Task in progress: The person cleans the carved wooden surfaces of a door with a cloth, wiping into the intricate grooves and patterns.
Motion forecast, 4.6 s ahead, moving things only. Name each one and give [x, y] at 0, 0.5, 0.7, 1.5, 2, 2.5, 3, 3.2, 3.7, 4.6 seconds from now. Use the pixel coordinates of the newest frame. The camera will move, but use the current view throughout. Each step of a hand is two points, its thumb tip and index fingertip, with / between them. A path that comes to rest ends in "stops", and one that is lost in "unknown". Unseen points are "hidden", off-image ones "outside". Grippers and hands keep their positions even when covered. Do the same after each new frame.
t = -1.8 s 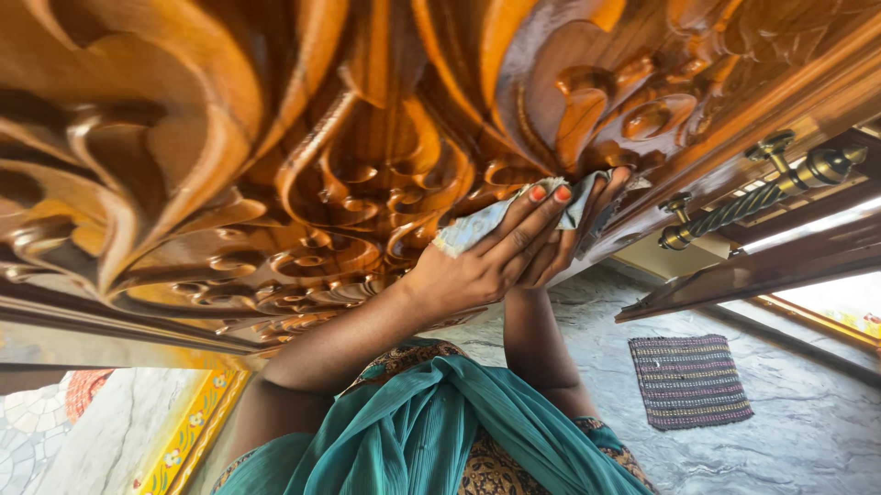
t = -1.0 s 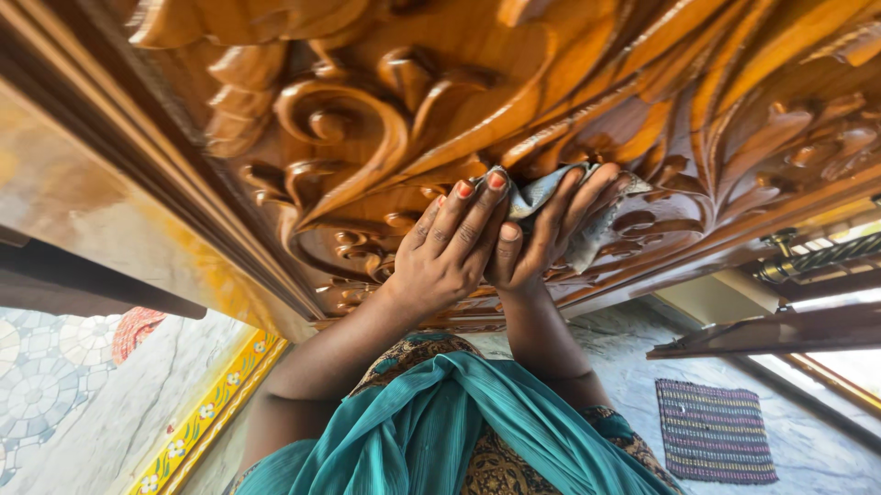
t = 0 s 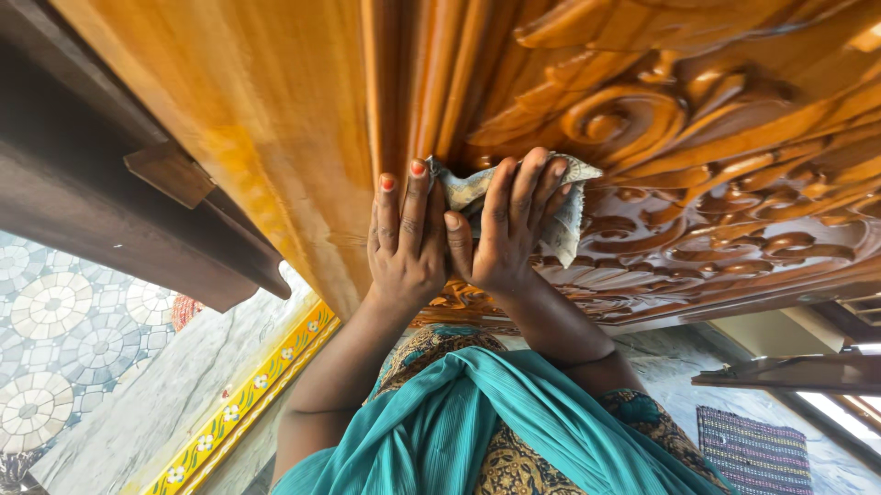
pale blue-gray cleaning cloth: [507, 197] [437, 190] [401, 187] [240, 186] [244, 210] [386, 198] [512, 189] [567, 196] [698, 198] outside
left hand: [444, 217]/[431, 176] [385, 208]/[364, 169] [356, 204]/[333, 170] [216, 197]/[156, 170] [300, 232]/[233, 199] [413, 223]/[345, 175] [527, 220]/[508, 168] [573, 219]/[575, 173] [689, 232]/[712, 181] [843, 239]/outside
right hand: [454, 215]/[514, 161] [391, 205]/[448, 156] [360, 206]/[405, 159] [267, 195]/[248, 167] [283, 232]/[283, 244] [435, 219]/[427, 210] [587, 200]/[588, 189] [649, 209]/[640, 210] [781, 209]/[805, 192] outside

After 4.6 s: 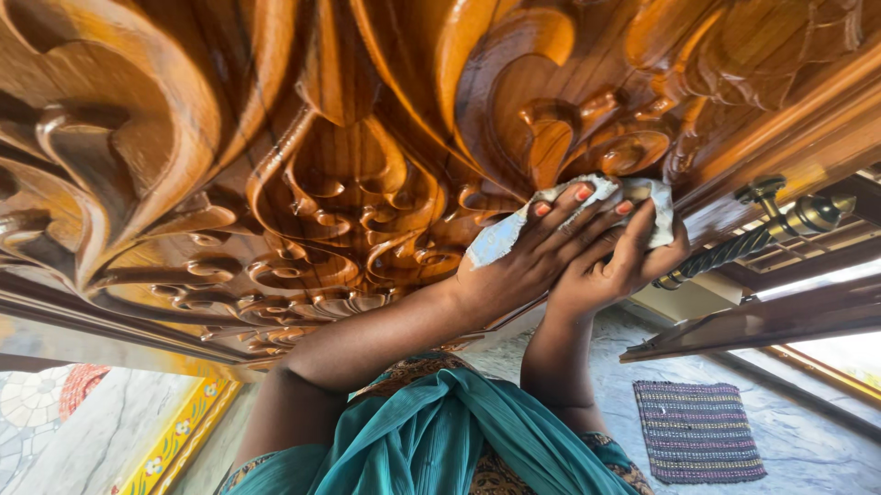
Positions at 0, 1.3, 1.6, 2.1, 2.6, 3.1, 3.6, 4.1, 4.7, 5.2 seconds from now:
pale blue-gray cleaning cloth: [578, 210] [526, 208] [444, 197] [296, 197] [166, 212] [65, 231] outside outside [49, 239] [136, 230]
left hand: [568, 264]/[604, 215] [515, 261]/[540, 212] [450, 251]/[467, 200] [312, 233]/[311, 184] [200, 234]/[163, 190] [105, 249]/[56, 205] [7, 248]/outside outside [131, 262]/[55, 212] [220, 258]/[154, 212]
right hand: [629, 225]/[655, 197] [563, 217]/[598, 193] [497, 214]/[513, 179] [343, 218]/[347, 183] [195, 240]/[169, 206] [62, 263]/[23, 230] outside outside [61, 265]/[18, 237] [188, 247]/[162, 227]

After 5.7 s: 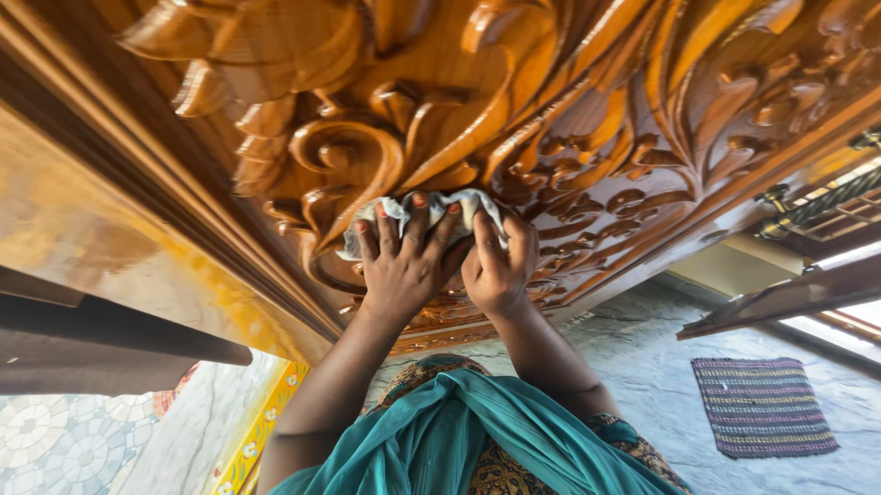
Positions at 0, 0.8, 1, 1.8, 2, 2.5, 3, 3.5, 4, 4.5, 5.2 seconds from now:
pale blue-gray cleaning cloth: [429, 217] [626, 208] [644, 205] [693, 225] [691, 228] [632, 229] [524, 233] [409, 251] [309, 259] [242, 268] [86, 293]
left hand: [468, 245]/[454, 204] [637, 240]/[663, 200] [658, 241]/[688, 200] [688, 265]/[721, 227] [684, 269]/[716, 230] [625, 277]/[644, 236] [523, 277]/[539, 242] [410, 286]/[418, 251] [325, 286]/[324, 256] [267, 290]/[252, 259] [149, 305]/[89, 287]
right hand: [483, 229]/[481, 208] [686, 214]/[699, 190] [717, 209]/[735, 186] [767, 224]/[792, 202] [767, 228]/[788, 205] [688, 225]/[712, 201] [562, 240]/[577, 208] [427, 260]/[424, 239] [307, 269]/[299, 254] [215, 290]/[202, 270] [60, 326]/[23, 305]

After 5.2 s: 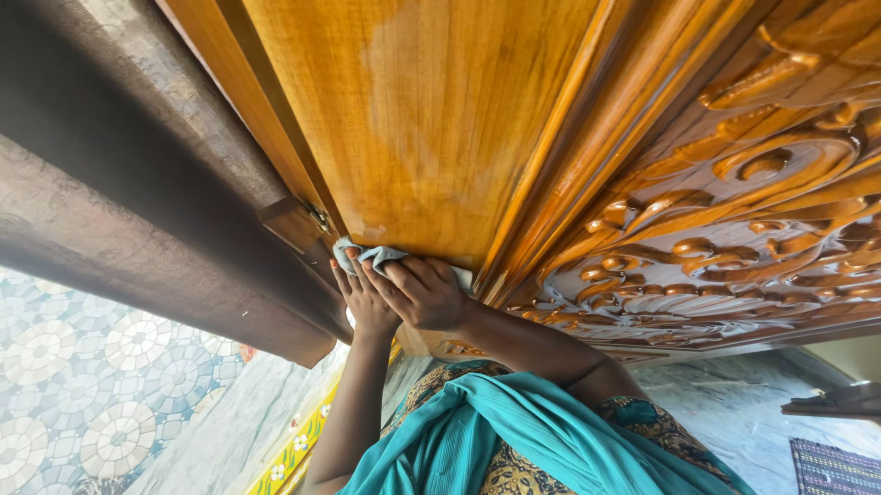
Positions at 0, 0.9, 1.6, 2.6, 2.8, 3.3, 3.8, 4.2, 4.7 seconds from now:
pale blue-gray cleaning cloth: [385, 260] [489, 275] [692, 284] outside outside outside outside outside outside
left hand: [406, 277]/[376, 254] [521, 309]/[483, 262] [686, 308]/[670, 261] outside outside outside outside outside [849, 350]/[860, 331]
right hand: [384, 289]/[367, 265] [540, 303]/[536, 285] [799, 298]/[796, 287] outside outside outside outside outside outside

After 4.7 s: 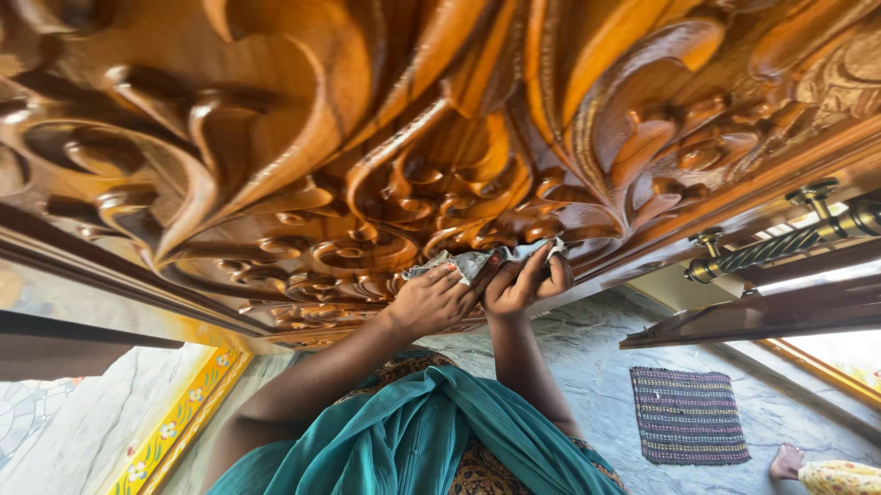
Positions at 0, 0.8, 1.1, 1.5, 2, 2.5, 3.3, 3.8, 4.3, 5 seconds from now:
pale blue-gray cleaning cloth: [482, 260] [381, 269] [345, 269] [270, 274] [158, 270] [50, 261] [52, 269] [146, 271] [243, 275] [427, 272]
left hand: [466, 301]/[475, 284] [354, 305]/[364, 283] [318, 305]/[320, 282] [250, 302]/[252, 275] [161, 296]/[143, 264] [76, 284]/[50, 276] [69, 276]/outside [160, 283]/[52, 250] [258, 288]/[183, 261] [409, 302]/[411, 274]
right hand: [515, 260]/[549, 243] [379, 275]/[413, 250] [323, 278]/[344, 259] [246, 288]/[259, 268] [104, 305]/[104, 269] [18, 294]/[3, 267] [124, 261]/[106, 246] [217, 299]/[248, 274] [305, 274]/[305, 268] [458, 292]/[471, 281]

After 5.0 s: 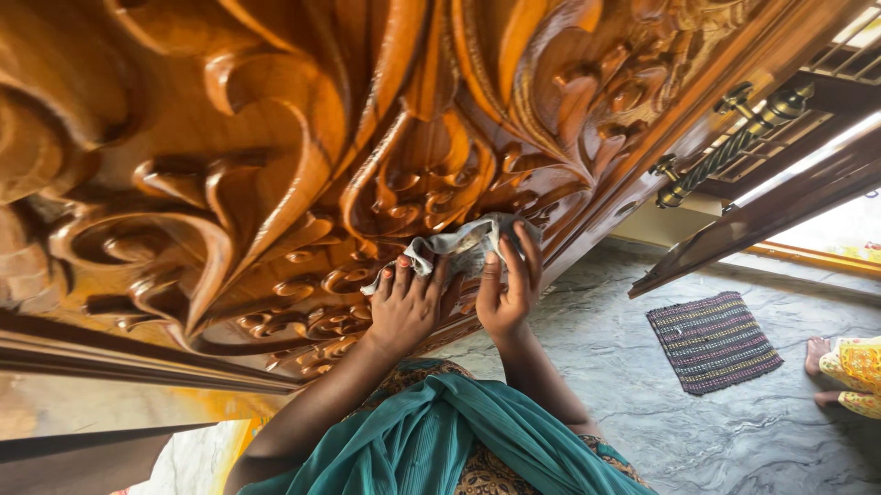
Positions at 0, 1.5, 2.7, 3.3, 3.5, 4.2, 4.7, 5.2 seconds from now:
pale blue-gray cleaning cloth: [457, 247] [602, 227] [501, 253] [420, 274] [396, 279] [276, 308] [226, 331] [143, 386]
left hand: [448, 284]/[441, 256] [579, 272]/[595, 242] [457, 313]/[465, 291] [377, 332]/[386, 308] [355, 334]/[361, 305] [272, 359]/[257, 334] [216, 377]/[184, 356] [161, 415]/[114, 406]
right hand: [493, 253]/[502, 238] [607, 232]/[635, 208] [471, 274]/[501, 245] [391, 297]/[411, 273] [374, 304]/[391, 282] [264, 343]/[258, 320] [202, 368]/[191, 342] [131, 434]/[87, 424]

